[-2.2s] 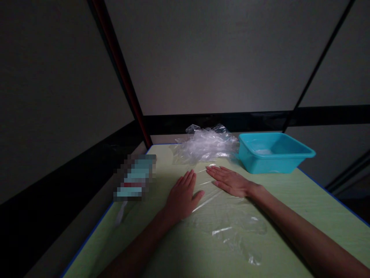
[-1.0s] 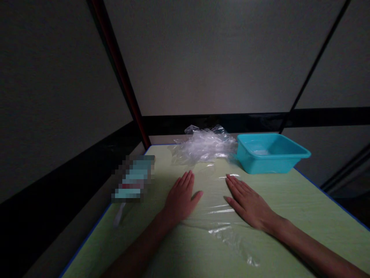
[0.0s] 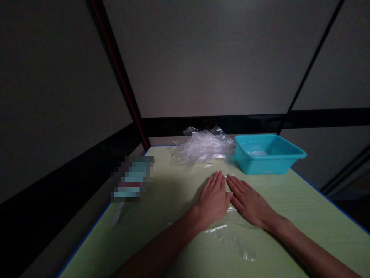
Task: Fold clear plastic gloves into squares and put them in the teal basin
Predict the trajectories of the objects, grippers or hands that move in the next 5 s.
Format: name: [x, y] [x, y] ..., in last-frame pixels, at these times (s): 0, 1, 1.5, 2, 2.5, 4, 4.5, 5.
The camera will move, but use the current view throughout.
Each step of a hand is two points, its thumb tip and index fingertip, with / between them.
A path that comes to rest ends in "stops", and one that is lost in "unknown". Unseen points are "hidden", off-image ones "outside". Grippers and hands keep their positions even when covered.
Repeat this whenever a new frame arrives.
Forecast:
clear plastic glove: [213, 207] [216, 202] [211, 199] stops
left hand: [232, 194]/[225, 177] [205, 188]/[201, 173] [199, 190]/[193, 172] [199, 190]/[193, 174] [200, 190]/[192, 174] [193, 194]/[187, 177] stops
right hand: [229, 197]/[226, 180] [227, 194]/[224, 177] [224, 192]/[222, 175] [212, 190]/[210, 172] [202, 181]/[201, 168] [213, 183]/[214, 168] [205, 172]/[205, 161] [202, 176]/[203, 164]

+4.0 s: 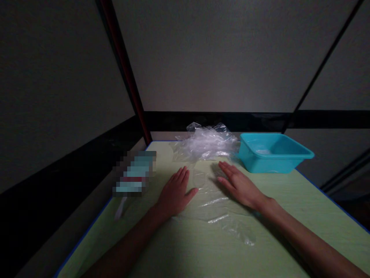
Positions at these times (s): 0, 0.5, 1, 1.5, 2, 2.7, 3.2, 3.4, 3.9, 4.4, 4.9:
left hand: [196, 190]/[189, 173] [196, 190]/[190, 173] [195, 190]/[190, 173] [196, 190]/[190, 173] [196, 190]/[189, 172] [196, 191]/[189, 172] [193, 191]/[186, 173] [193, 190]/[186, 173] [185, 187]/[181, 173] [187, 188]/[182, 173] [184, 185]/[179, 173]
right hand: [218, 181]/[218, 165] [209, 169]/[209, 157] [205, 173]/[206, 161] [203, 176]/[204, 162] [208, 170]/[213, 166] [204, 175]/[205, 162] [204, 174]/[204, 162] unknown

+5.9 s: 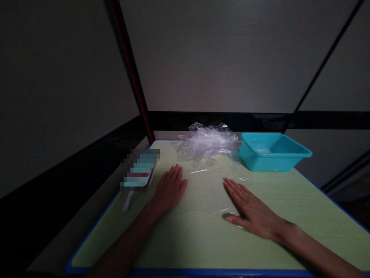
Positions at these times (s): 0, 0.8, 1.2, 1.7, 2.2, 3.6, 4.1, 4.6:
clear plastic glove: [213, 193] [217, 196] [215, 196] [215, 197] [217, 199] stops
left hand: [185, 182]/[182, 170] [217, 188]/[213, 172] [233, 197]/[227, 180] [204, 193]/[203, 179] [202, 201]/[200, 184] [203, 212]/[195, 185] [203, 212]/[195, 186] unknown
right hand: [228, 220]/[225, 184] [238, 226]/[233, 189] [237, 227]/[233, 189] [238, 226]/[233, 189] [245, 236]/[239, 196] [247, 227]/[240, 185] [225, 220]/[220, 193] [240, 233]/[235, 195]

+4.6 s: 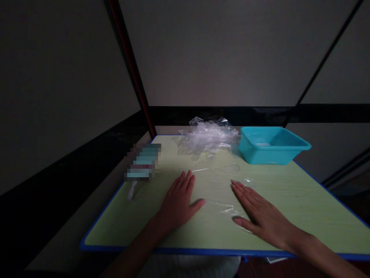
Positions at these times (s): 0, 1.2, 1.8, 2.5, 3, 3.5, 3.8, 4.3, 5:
right hand: [236, 220]/[232, 186] [242, 234]/[235, 188] stops

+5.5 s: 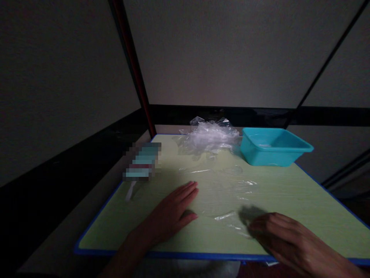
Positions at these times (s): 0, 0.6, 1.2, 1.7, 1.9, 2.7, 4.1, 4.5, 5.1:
clear plastic glove: [217, 195] [217, 194] [221, 189] [222, 180] [222, 176] [228, 168] [293, 193] [245, 200] [213, 201]
left hand: [194, 216]/[200, 191] [193, 219]/[202, 195] [184, 203]/[194, 194] [180, 186]/[187, 182] [182, 176]/[187, 176] [187, 158]/[193, 162] [206, 143]/[218, 158] [191, 156]/[196, 164] [181, 171]/[183, 178]
right hand: [266, 246]/[252, 242] [270, 224]/[253, 217] [263, 195]/[253, 194] [266, 182]/[259, 182] [266, 173]/[262, 174] [282, 158]/[281, 156] unknown

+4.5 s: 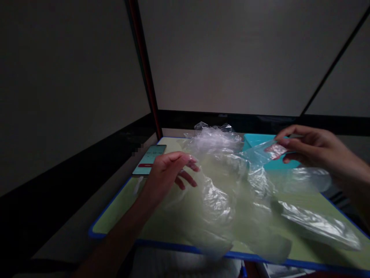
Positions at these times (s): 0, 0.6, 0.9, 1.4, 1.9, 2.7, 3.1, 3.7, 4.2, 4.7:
clear plastic glove: [237, 197] [212, 201] [212, 201] [213, 199] [212, 200] [212, 197] [213, 197] [208, 193] stops
left hand: [191, 156]/[196, 164] [183, 172]/[185, 178] [184, 171]/[184, 177] [182, 170]/[184, 168] [226, 186]/[224, 172] [229, 185]/[223, 170] [209, 185]/[208, 171] [194, 183]/[192, 169] [193, 182]/[190, 168] [186, 179]/[189, 171]
right hand: [278, 142]/[277, 144] [228, 163]/[231, 164] [227, 164]/[230, 163] [232, 162]/[231, 160] [227, 179]/[222, 168] unknown

